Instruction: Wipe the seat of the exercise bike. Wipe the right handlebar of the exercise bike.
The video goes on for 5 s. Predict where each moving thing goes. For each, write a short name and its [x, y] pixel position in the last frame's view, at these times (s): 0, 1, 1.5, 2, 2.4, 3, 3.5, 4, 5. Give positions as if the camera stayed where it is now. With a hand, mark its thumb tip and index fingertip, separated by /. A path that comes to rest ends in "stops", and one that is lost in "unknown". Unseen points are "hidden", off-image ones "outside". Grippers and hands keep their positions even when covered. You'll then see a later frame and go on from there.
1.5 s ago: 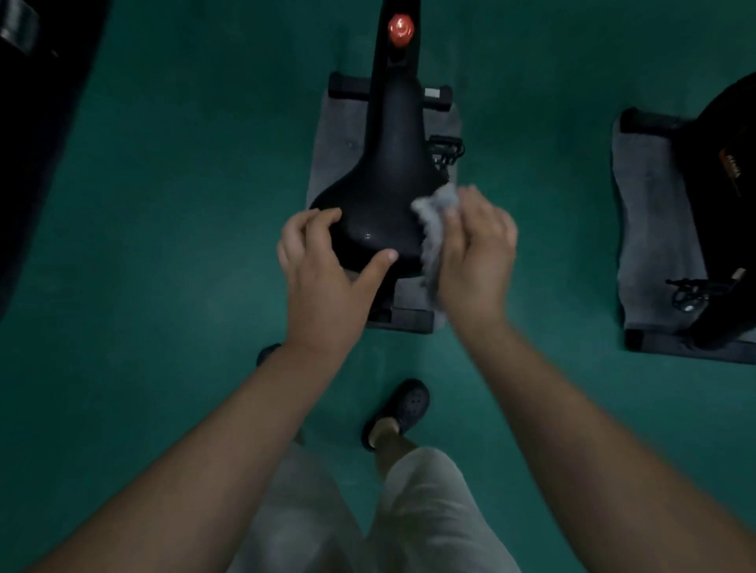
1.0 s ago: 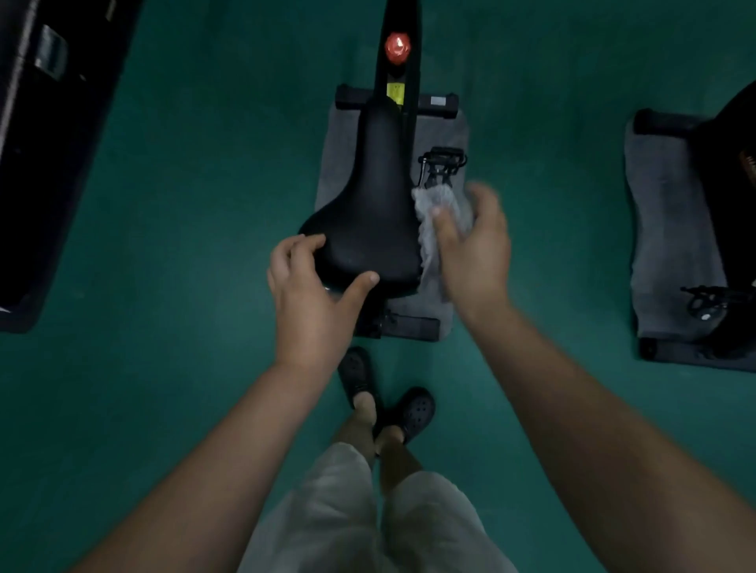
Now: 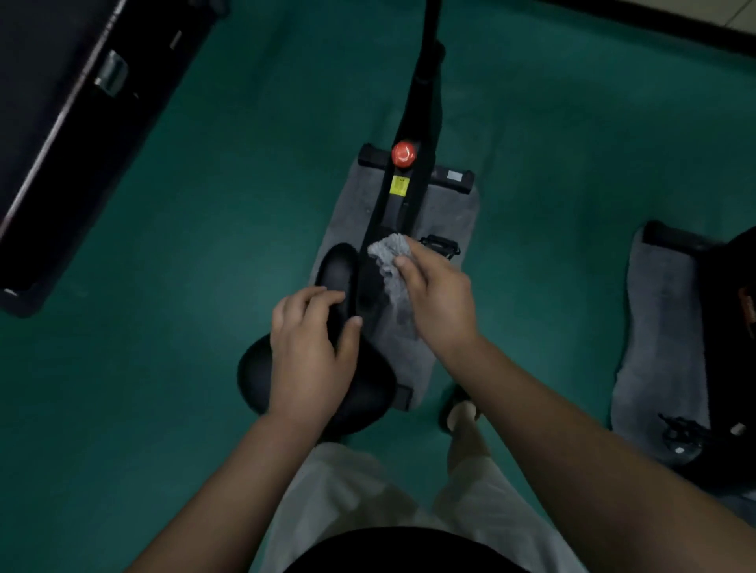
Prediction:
grey cleaning cloth: [393, 266] outside outside outside outside outside outside outside outside
left hand: [352, 322]/[338, 300] [530, 10]/[510, 2] outside outside outside outside outside outside outside
right hand: [401, 257]/[400, 235] outside outside outside outside outside outside outside outside

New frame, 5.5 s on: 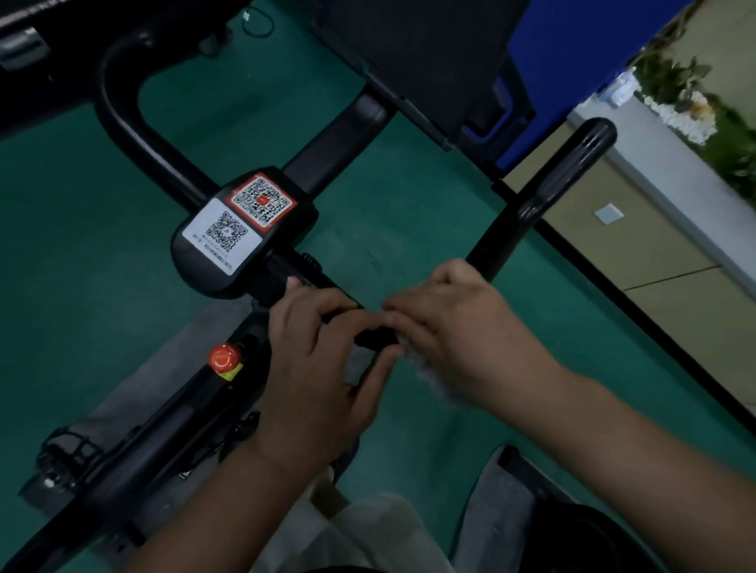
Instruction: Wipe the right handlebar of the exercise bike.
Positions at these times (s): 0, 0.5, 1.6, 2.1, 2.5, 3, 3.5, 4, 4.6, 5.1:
grey cleaning cloth: [423, 366] [480, 277] [538, 185] [552, 164] [537, 176] [556, 182] [581, 163] [550, 209] [573, 177] [551, 183]
left hand: [390, 336]/[370, 315] [388, 334]/[377, 323] [491, 280]/[486, 273] [525, 239]/[513, 222] [517, 243]/[514, 235] [518, 241]/[515, 229] [511, 245]/[512, 238] [516, 246]/[529, 236] [516, 259]/[515, 235] [514, 261]/[511, 236]
right hand: [384, 313]/[389, 325] [482, 266]/[479, 243] [538, 195]/[529, 176] [559, 155]/[556, 136] [532, 184]/[523, 166] [564, 186]/[583, 158] [587, 164]/[596, 147] [555, 200]/[539, 193] [601, 158]/[622, 140] [569, 178]/[569, 160]

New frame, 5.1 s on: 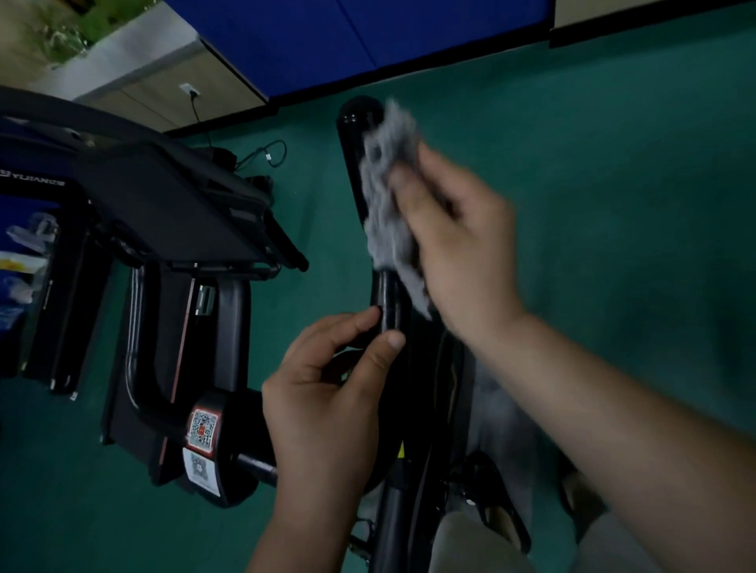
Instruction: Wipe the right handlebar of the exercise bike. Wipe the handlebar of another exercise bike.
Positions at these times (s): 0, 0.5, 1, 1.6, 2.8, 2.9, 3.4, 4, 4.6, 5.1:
grey cleaning cloth: [390, 201] [395, 241] [390, 404] [380, 465] [399, 519] [439, 555] outside hidden hidden hidden
left hand: [398, 339]/[380, 311] [385, 359]/[376, 328] [368, 438]/[365, 432] [334, 512]/[336, 489] [352, 542]/[351, 528] outside/[401, 570] outside unknown
right hand: [394, 185]/[393, 151] [391, 244]/[403, 203] [375, 404]/[401, 345] [379, 441]/[409, 395] [404, 523]/[414, 481] [444, 558]/[463, 514] outside unknown

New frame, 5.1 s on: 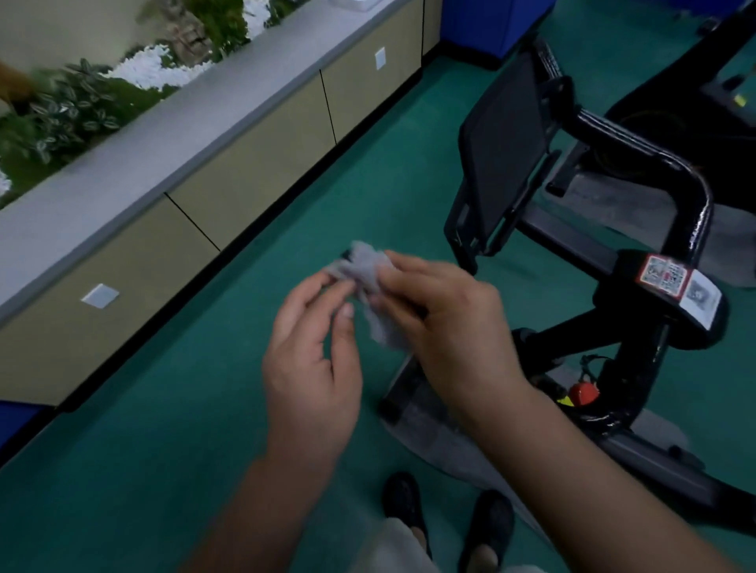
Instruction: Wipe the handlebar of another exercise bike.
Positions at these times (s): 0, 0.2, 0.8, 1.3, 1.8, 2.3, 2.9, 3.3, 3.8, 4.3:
grey cleaning cloth: [371, 284] [392, 300] [370, 288] [400, 318] [385, 303] [432, 350] [476, 375] [515, 391] [565, 405] [602, 401]
left hand: [336, 311]/[339, 283] [339, 305]/[335, 274] [328, 285]/[331, 271] [346, 285]/[339, 267] [359, 292]/[342, 272] [401, 329]/[398, 311] [432, 358]/[435, 342] [474, 375]/[471, 360] [532, 407]/[529, 391] [532, 407]/[530, 394]
right hand: [375, 301]/[376, 282] [397, 301]/[397, 283] [383, 297]/[384, 265] [403, 318]/[407, 281] [384, 310]/[394, 279] [436, 358]/[444, 328] [482, 380]/[496, 351] [533, 392]/[545, 373] [587, 403]/[588, 391] [634, 356]/[636, 352]

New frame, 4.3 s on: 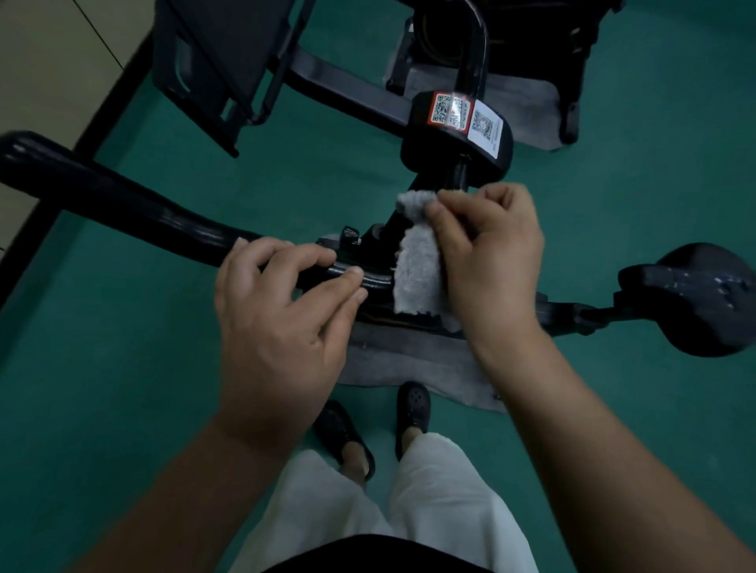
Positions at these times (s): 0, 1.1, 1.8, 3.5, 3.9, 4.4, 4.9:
grey cleaning cloth: [421, 260] [426, 226] [425, 237] [324, 266] [351, 317] [376, 305] [345, 293]
left hand: [348, 288]/[347, 275] [353, 281]/[351, 275] [353, 284]/[352, 283] [271, 292]/[280, 265] [300, 296]/[311, 268] [297, 301]/[314, 271] [301, 314]/[306, 265]
right hand: [434, 203]/[439, 202] [422, 165]/[426, 160] [440, 180]/[444, 176] [351, 272]/[341, 278] [373, 312]/[370, 309] [416, 290]/[426, 284] [360, 263]/[374, 266]

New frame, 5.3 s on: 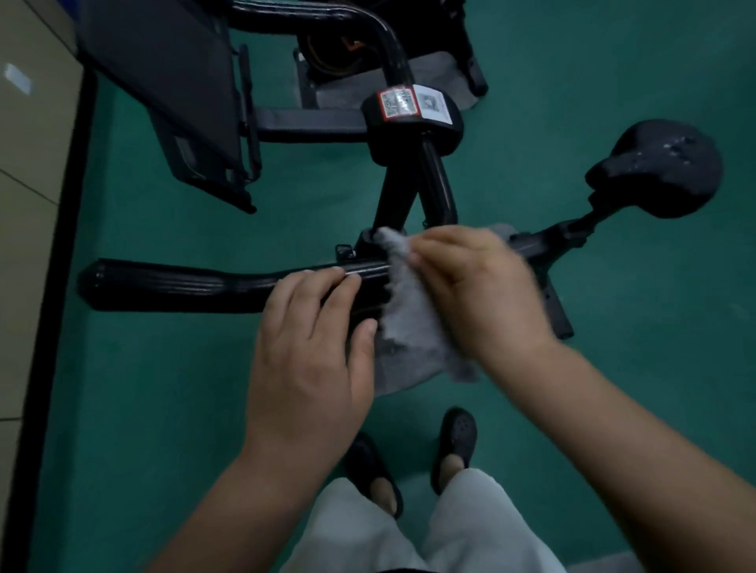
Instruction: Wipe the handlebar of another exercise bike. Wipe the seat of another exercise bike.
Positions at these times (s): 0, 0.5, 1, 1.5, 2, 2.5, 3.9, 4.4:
grey cleaning cloth: [416, 307] [384, 270] [325, 289] [185, 282] [410, 261] [578, 283] [687, 152] [679, 137]
left hand: [360, 318]/[341, 279] [231, 330]/[200, 292] [190, 334]/[124, 289] [156, 344]/[84, 292] [375, 320]/[360, 280] [507, 307]/[495, 278] [618, 165]/[598, 155] [608, 179]/[597, 169]
right hand: [410, 252]/[406, 241] [390, 278]/[385, 254] [336, 293]/[321, 265] [203, 298]/[174, 270] [422, 275]/[410, 251] [557, 261]/[563, 233] [696, 149]/[700, 142] [689, 133]/[685, 124]

